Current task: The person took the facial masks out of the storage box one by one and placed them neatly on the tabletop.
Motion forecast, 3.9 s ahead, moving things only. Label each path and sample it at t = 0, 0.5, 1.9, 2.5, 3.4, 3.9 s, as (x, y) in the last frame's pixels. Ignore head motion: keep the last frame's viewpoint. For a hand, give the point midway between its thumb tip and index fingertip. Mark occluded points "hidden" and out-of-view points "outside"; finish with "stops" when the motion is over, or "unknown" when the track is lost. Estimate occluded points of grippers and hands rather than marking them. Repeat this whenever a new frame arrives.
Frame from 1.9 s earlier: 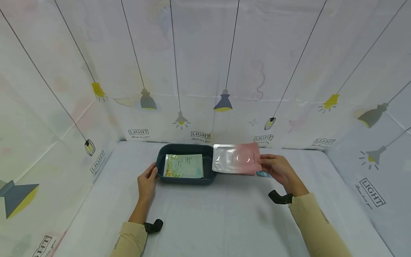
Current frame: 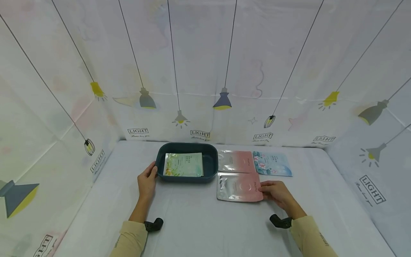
right hand: (262, 185) (263, 187) (245, 160) (222, 150) (204, 162) (203, 162)

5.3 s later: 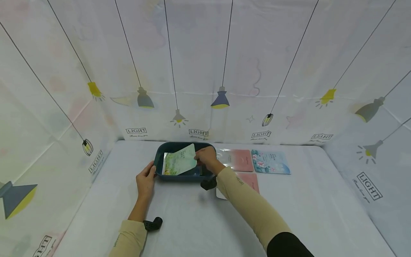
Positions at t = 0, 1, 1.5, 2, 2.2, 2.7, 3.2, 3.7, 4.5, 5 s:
green floral facial mask packet: (180, 161) (188, 154) (196, 152) (208, 152) (214, 153) (229, 157) (244, 161) (258, 170) (274, 178) (279, 182)
right hand: (199, 156) (209, 149) (218, 148) (231, 149) (237, 150) (252, 154) (267, 158) (279, 166) (295, 176) (299, 181)

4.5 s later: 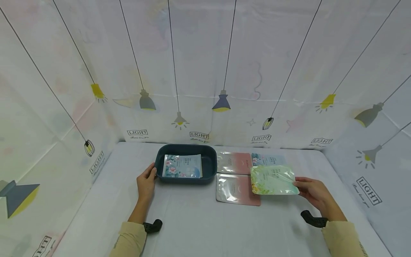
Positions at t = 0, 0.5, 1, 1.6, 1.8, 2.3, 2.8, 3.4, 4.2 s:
green floral facial mask packet: (274, 181) (279, 185) (281, 190) stops
right hand: (295, 179) (299, 184) (301, 188) (302, 191) (303, 191) (300, 186) (289, 177) (275, 166) (259, 154)

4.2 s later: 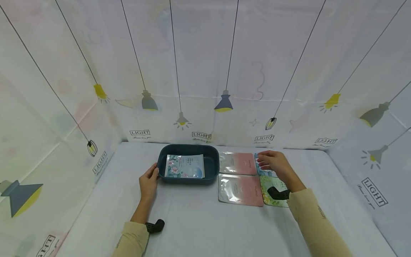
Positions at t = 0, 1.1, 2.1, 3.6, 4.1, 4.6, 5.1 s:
right hand: (262, 154) (236, 145) (210, 150) (203, 167) (203, 165) (201, 165) (200, 161)

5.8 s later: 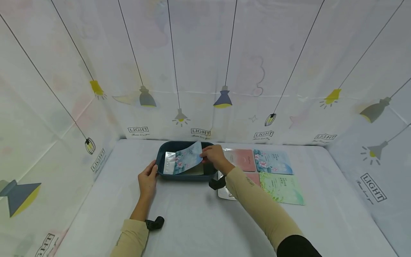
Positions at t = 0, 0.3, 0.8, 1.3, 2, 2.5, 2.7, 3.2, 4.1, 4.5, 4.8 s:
blue floral facial mask packet: (188, 158) (192, 156) (199, 152) (207, 152) (220, 156) (234, 162) (238, 166) (242, 182) (241, 204) (243, 218) (245, 221)
right hand: (206, 153) (210, 152) (218, 147) (227, 148) (242, 153) (256, 161) (260, 164) (265, 177) (263, 200) (266, 216) (267, 218)

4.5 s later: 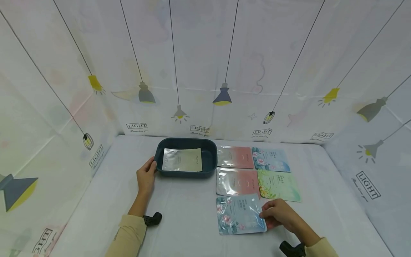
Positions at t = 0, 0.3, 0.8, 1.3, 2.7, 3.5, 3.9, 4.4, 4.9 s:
right hand: (263, 212) (264, 215) (265, 217) (265, 206) (243, 160) (228, 146) (218, 143) (208, 146) (202, 153)

